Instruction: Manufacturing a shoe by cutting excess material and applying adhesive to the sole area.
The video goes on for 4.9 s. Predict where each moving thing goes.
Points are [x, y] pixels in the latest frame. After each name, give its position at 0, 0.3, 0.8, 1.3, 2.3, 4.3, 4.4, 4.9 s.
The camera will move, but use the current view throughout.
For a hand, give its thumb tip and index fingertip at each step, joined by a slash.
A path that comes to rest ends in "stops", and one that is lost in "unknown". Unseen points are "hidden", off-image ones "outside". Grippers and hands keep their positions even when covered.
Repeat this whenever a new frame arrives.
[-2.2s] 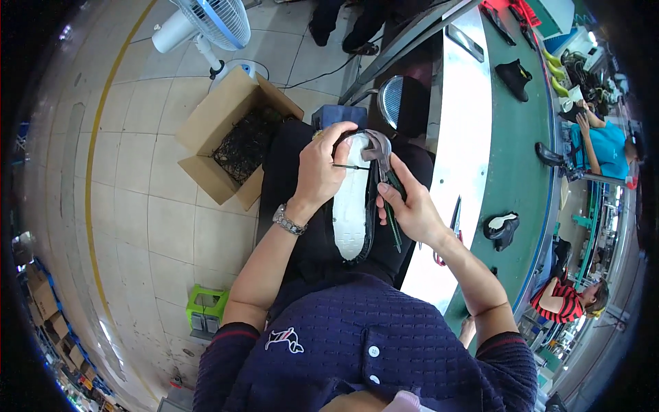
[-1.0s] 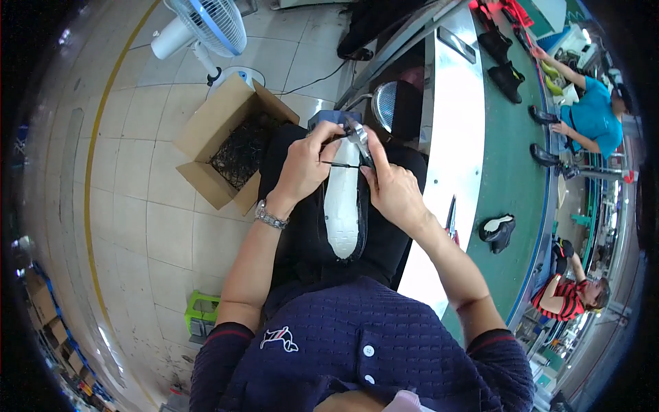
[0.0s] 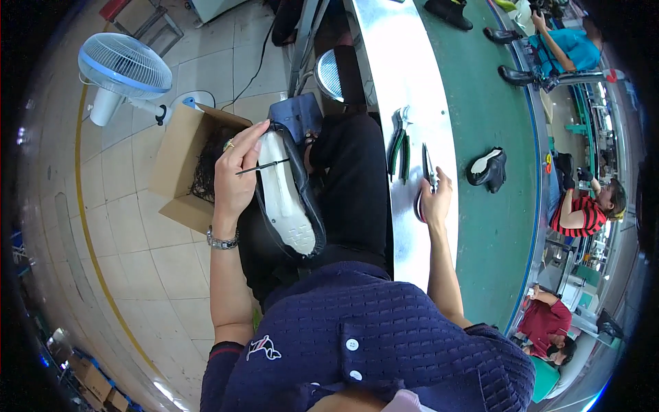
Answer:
black ankle boot with white insole: [289, 193] [289, 192] [291, 188] [284, 192] [300, 195] [322, 130] [319, 130] [327, 127]
green-handled lasting pliers: [399, 141] [399, 141] [399, 141] [399, 141] [399, 141] [372, 107] [367, 111] [369, 114]
red-handled scissors: [428, 180] [425, 192] [340, 217] [327, 214] [436, 202] stops
left hand: [258, 143]/[266, 124] [260, 148]/[258, 125] [274, 167]/[271, 161] [252, 180]/[253, 175] [293, 156]/[293, 141] [335, 148]/[334, 114] [335, 149]/[333, 113] [340, 147]/[335, 112]
right hand: [422, 181]/[434, 168] [423, 212]/[428, 204] [378, 229]/[335, 250] [333, 217]/[335, 247] [414, 159]/[426, 154] [381, 115]/[381, 81] [376, 119]/[374, 85] [374, 125]/[372, 90]

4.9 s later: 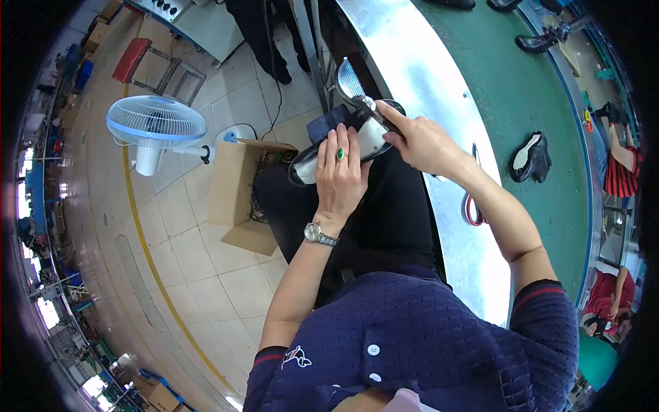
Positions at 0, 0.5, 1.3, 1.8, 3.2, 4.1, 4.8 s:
black ankle boot with white insole: [347, 144] [348, 144] [344, 142] [340, 146] [320, 207] [331, 202] [330, 203]
green-handled lasting pliers: [384, 122] [368, 130] [353, 138] [334, 143] [311, 232] [300, 227] [288, 194]
left hand: [364, 160]/[349, 129] [367, 160]/[350, 135] [336, 163]/[324, 136] [337, 174]/[315, 143] [304, 227]/[304, 221] [310, 197]/[307, 173] [312, 199]/[312, 172]
right hand: [388, 132]/[377, 98] [384, 139]/[374, 103] [375, 152]/[358, 111] [358, 159]/[341, 117] [348, 233]/[317, 206] [347, 213]/[298, 202] [323, 186]/[281, 170]

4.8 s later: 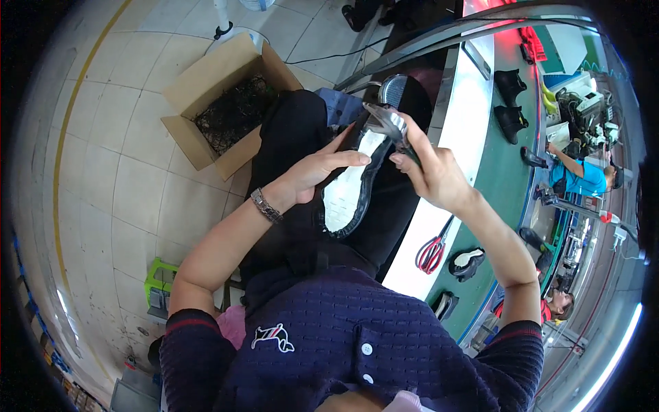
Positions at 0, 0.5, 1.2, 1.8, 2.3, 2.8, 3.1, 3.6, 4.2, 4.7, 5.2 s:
black ankle boot with white insole: [356, 171] [355, 171] [360, 168] [358, 170] [358, 171] [358, 169] [355, 170] [357, 172] [355, 174] [352, 174] [373, 170]
green-handled lasting pliers: [402, 140] [377, 153] [365, 209] [362, 187] [364, 180] [350, 199] [362, 187] [337, 263] [338, 261] [377, 140] [441, 203]
left hand: [366, 157]/[355, 132] [361, 176]/[352, 141] [325, 156]/[346, 151] [352, 196]/[339, 143] [350, 199]/[339, 143] [340, 207]/[334, 149] [327, 188]/[331, 162] [350, 241]/[332, 161] [342, 254]/[324, 171] [369, 169]/[353, 143] [360, 230]/[358, 136]
right hand: [393, 156]/[387, 113] [387, 180]/[372, 135] [389, 215]/[347, 197] [381, 204]/[353, 162] [375, 198]/[355, 153] [363, 213]/[344, 168] [369, 208]/[356, 159] [363, 251]/[318, 246] [365, 253]/[328, 240] [381, 156]/[372, 112] [430, 205]/[446, 195]

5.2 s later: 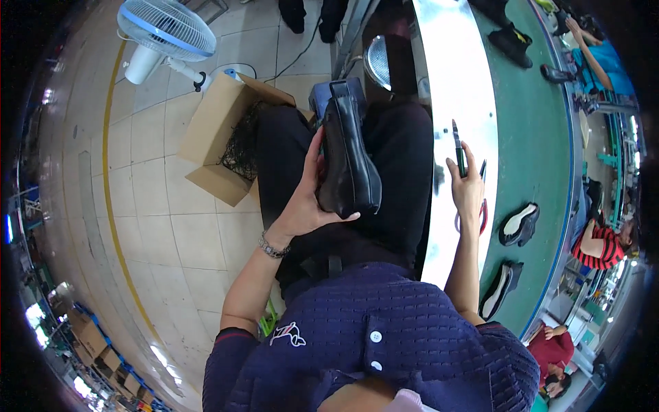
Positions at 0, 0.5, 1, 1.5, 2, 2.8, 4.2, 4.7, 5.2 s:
black ankle boot with white insole: [348, 157] [364, 177] [372, 184] [363, 187] [335, 156] [526, 154] [526, 175] stops
black ankle boot with white insole: [511, 45] [511, 45] [511, 45] [511, 45] [511, 45] [511, 45] [503, 139] [308, 154] [325, 164]
green-handled lasting pliers: [460, 154] [464, 167] [464, 167] [464, 167] [464, 167] [464, 167] [464, 167] [461, 162] [446, 161]
left hand: [358, 221]/[320, 130] [363, 233]/[333, 143] [361, 237]/[339, 151] [350, 231]/[331, 152] [337, 224]/[329, 163] [291, 127]/[257, 97] [434, 204]/[445, 115] [308, 200]/[289, 157] [326, 144]/[320, 137]
right hand: [449, 162]/[464, 144] [409, 208]/[416, 162] [367, 247]/[391, 180] [367, 243]/[380, 185] [382, 225]/[379, 162] [512, 165]/[509, 174] [520, 88]/[512, 104] [454, 164]/[469, 152] [443, 160]/[434, 154]

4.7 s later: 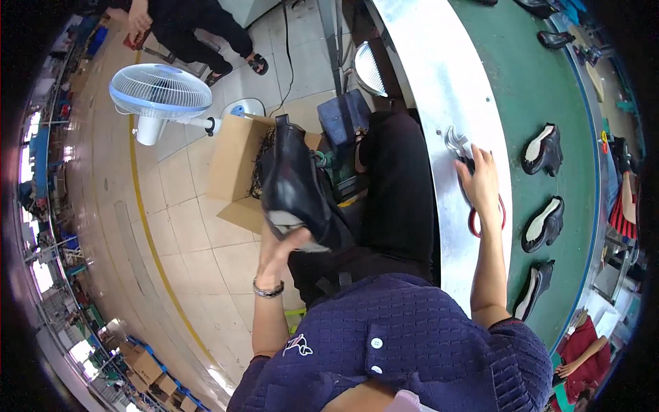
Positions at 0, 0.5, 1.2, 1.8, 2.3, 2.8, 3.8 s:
black ankle boot with white insole: [299, 191] [309, 200] [301, 196] [308, 199] [308, 198] [312, 200] [312, 205]
green-handled lasting pliers: [463, 158] [441, 162] [338, 165] [337, 154] [306, 119] [320, 143] [457, 144]
black zip tie: hidden [290, 172] [313, 175] [317, 171] [316, 168] [316, 171] [296, 179]
left hand: [306, 233]/[287, 194] [309, 181]/[310, 170] [301, 158]/[292, 140] [298, 169]/[297, 147] [300, 165]/[298, 148] [296, 164]/[294, 147] [280, 169]/[295, 141]
right hand: [457, 161]/[471, 143] [437, 164]/[430, 157] [340, 177]/[332, 145] [363, 165]/[334, 131] [329, 144]/[297, 96] [344, 156]/[308, 118] [487, 209]/[500, 198]

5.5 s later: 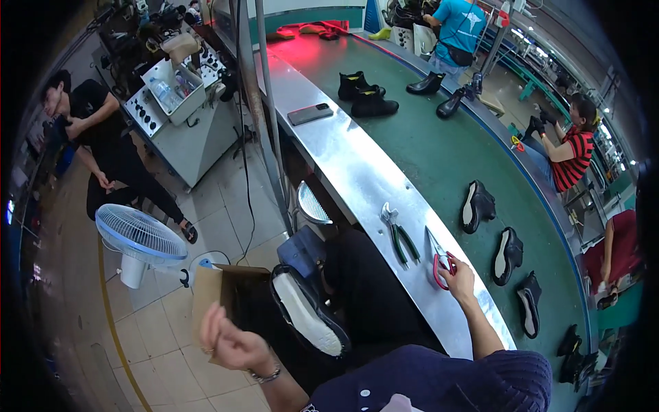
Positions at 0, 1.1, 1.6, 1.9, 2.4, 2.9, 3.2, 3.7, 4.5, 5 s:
black ankle boot with white insole: [309, 312] [323, 248] [304, 247] [318, 252] [320, 256] [320, 253] [317, 252] [319, 250] [312, 254] [309, 255]
green-handled lasting pliers: [397, 233] [407, 242] [360, 235] [354, 244] [348, 229] [347, 228] [345, 228] [337, 238] [330, 238] [323, 231]
left hand: [220, 315]/[223, 307] [320, 240]/[313, 227] [293, 220]/[282, 222] [333, 269]/[306, 234] [332, 268]/[319, 242] [333, 265]/[320, 240] [333, 265]/[318, 241] [332, 262]/[320, 243] [319, 270]/[309, 250] [319, 270]/[314, 253]
right hand: [438, 273]/[449, 263] [401, 242]/[397, 242] [361, 248]/[345, 226] [349, 255]/[335, 236] [356, 237]/[339, 212] [348, 234]/[337, 207] [348, 238]/[338, 210] [347, 245]/[330, 219] [343, 248]/[325, 216] [336, 250]/[318, 215]

